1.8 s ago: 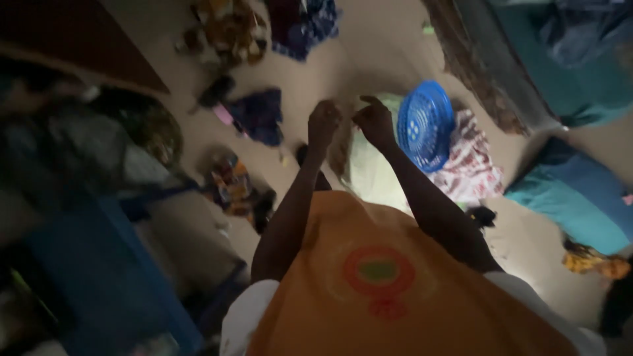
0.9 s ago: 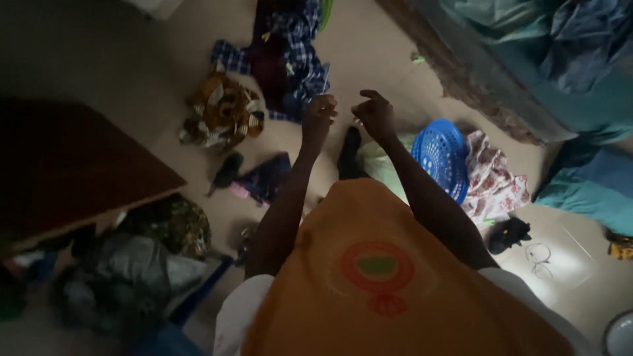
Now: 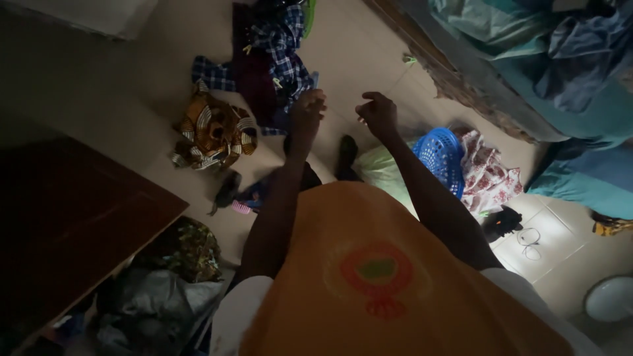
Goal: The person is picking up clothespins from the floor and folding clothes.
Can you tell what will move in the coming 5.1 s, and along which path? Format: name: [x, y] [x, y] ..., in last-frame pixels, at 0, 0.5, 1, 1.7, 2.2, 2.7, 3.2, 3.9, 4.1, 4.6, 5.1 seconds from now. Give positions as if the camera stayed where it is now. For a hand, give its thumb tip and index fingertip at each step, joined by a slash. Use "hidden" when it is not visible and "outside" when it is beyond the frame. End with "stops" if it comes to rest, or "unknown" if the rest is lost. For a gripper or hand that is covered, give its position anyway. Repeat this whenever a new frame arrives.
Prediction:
green wide-tooth comb: [310, 12] [310, 12] [310, 12] [310, 12] [311, 4] outside outside [317, 72] [327, 90] [405, 178] [452, 235]
left hand: [321, 97]/[321, 92] [292, 61]/[294, 58] [300, 10]/[301, 12] [304, 14]/[301, 10] [299, 9]/[300, 8] [301, 18]/[301, 10] [303, 21]/[296, 21] [278, 61]/[280, 53] [291, 69]/[294, 59] [380, 141]/[382, 138] [453, 192]/[449, 189]
right hand: [358, 107]/[362, 95] [320, 67]/[326, 57] [320, 5]/outside [312, 20]/[318, 20] [307, 19]/[314, 17] [321, 4]/[325, 1] outside [357, 75]/[356, 71] [368, 103]/[378, 93] [432, 207]/[441, 201] [461, 269]/[464, 268]

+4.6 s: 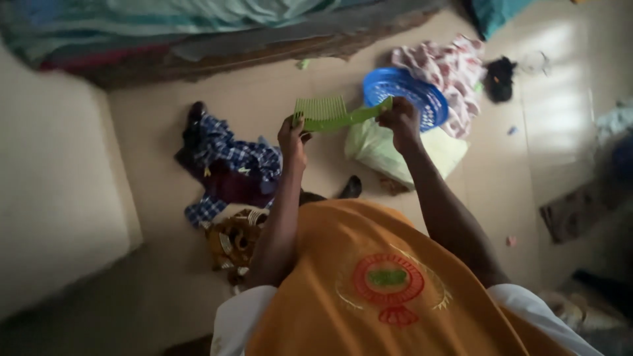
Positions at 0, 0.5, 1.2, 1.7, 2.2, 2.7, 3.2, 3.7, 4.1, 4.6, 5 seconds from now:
green wide-tooth comb: [342, 118] [419, 113] [423, 140] [464, 195] [502, 252] [527, 308] outside outside outside outside outside
left hand: [301, 117]/[302, 115] [383, 87]/[381, 89] [404, 100]/[404, 99] [466, 149]/[462, 149] [514, 210]/[511, 210] [558, 277]/[550, 276] [628, 348]/[615, 343] outside outside outside outside
right hand: [383, 113]/[386, 102] [461, 127]/[464, 124] [450, 170]/[456, 169] [483, 230]/[486, 230] [508, 287]/[512, 289] [517, 341]/[518, 343] outside outside outside outside outside

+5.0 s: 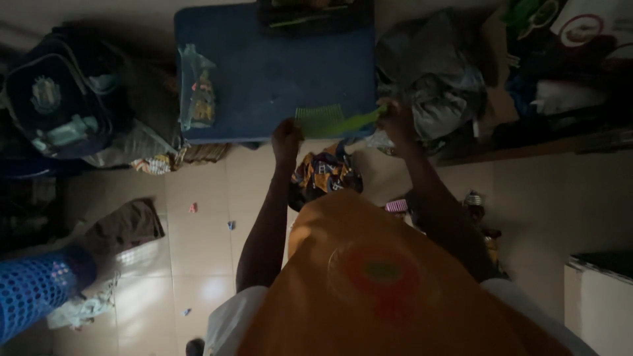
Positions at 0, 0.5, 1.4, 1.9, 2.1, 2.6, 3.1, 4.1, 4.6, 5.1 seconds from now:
green wide-tooth comb: [340, 125] [320, 108] [323, 4] [315, 4] [315, 7] [315, 7] outside stops
left hand: [297, 129]/[301, 119] [274, 108]/[278, 102] [294, 25]/[282, 2] [306, 21]/[298, 5] [308, 24]/[298, 6] [317, 21]/[310, 10] [320, 23]/[313, 12] [332, 95]/[318, 93] [256, 183]/[217, 186] [245, 320]/[244, 305]
right hand: [377, 114]/[377, 101] [355, 99]/[355, 94] outside outside outside outside outside/[346, 1] [289, 100]/[282, 99] [239, 213]/[237, 206] [233, 333]/[241, 335]

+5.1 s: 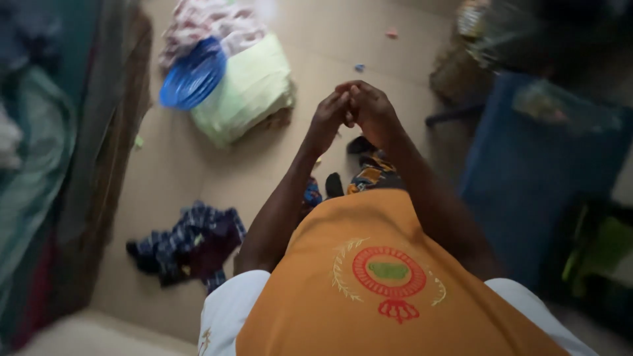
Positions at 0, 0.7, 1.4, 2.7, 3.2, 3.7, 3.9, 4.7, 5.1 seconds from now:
left hand: [348, 99]/[356, 99] [235, 100]/[242, 98] outside outside outside outside outside outside outside
right hand: [353, 89]/[339, 91] [216, 99]/[215, 105] outside outside outside outside outside outside outside

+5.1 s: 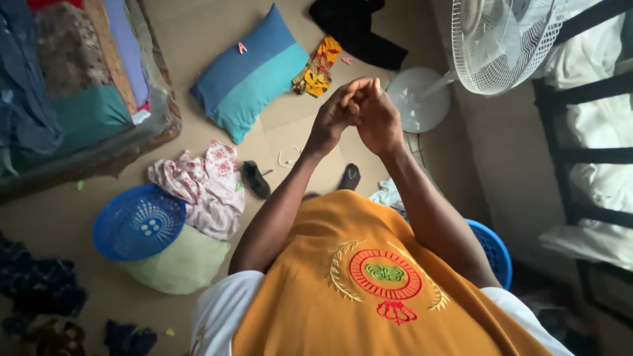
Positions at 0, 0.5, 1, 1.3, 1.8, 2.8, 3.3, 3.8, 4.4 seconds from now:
yellow and red patterned cloth: [318, 67] [318, 67] [318, 67] [318, 67] [318, 67] [328, 76] [328, 75] [286, 43] outside
left hand: [358, 109]/[361, 86] [347, 63]/[348, 53] outside outside outside [290, 69]/[291, 60] [285, 69]/[286, 61] [268, 39]/[274, 41] outside
right hand: [380, 79]/[353, 90] [344, 45]/[338, 56] outside outside outside [305, 73]/[315, 73] [318, 74]/[316, 72] outside outside

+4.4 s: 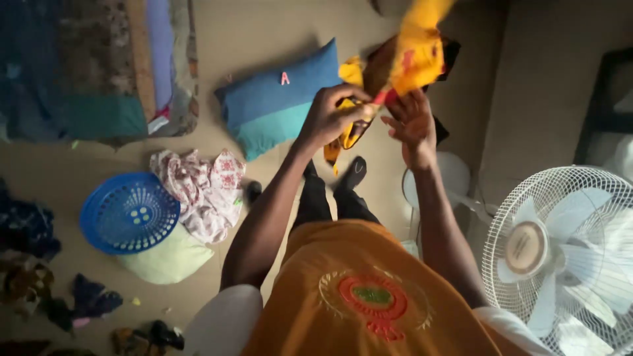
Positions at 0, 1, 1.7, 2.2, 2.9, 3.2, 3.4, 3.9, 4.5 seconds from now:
yellow and red patterned cloth: [391, 74] [251, 111] [393, 123] [417, 126] [435, 87] [425, 82] [399, 109] [364, 114] [384, 88]
left hand: [368, 104]/[369, 102] [264, 50]/[261, 30] [300, 102]/[298, 104] [405, 109]/[410, 95] [396, 127]/[384, 79] [365, 75]/[389, 53] [380, 58]/[403, 37] [332, 93]/[336, 83] [358, 49]/[360, 44]
right hand: [391, 124]/[409, 80] [331, 84]/[336, 67] [456, 71]/[454, 60] [451, 92]/[469, 69] [549, 46]/[530, 27] unknown

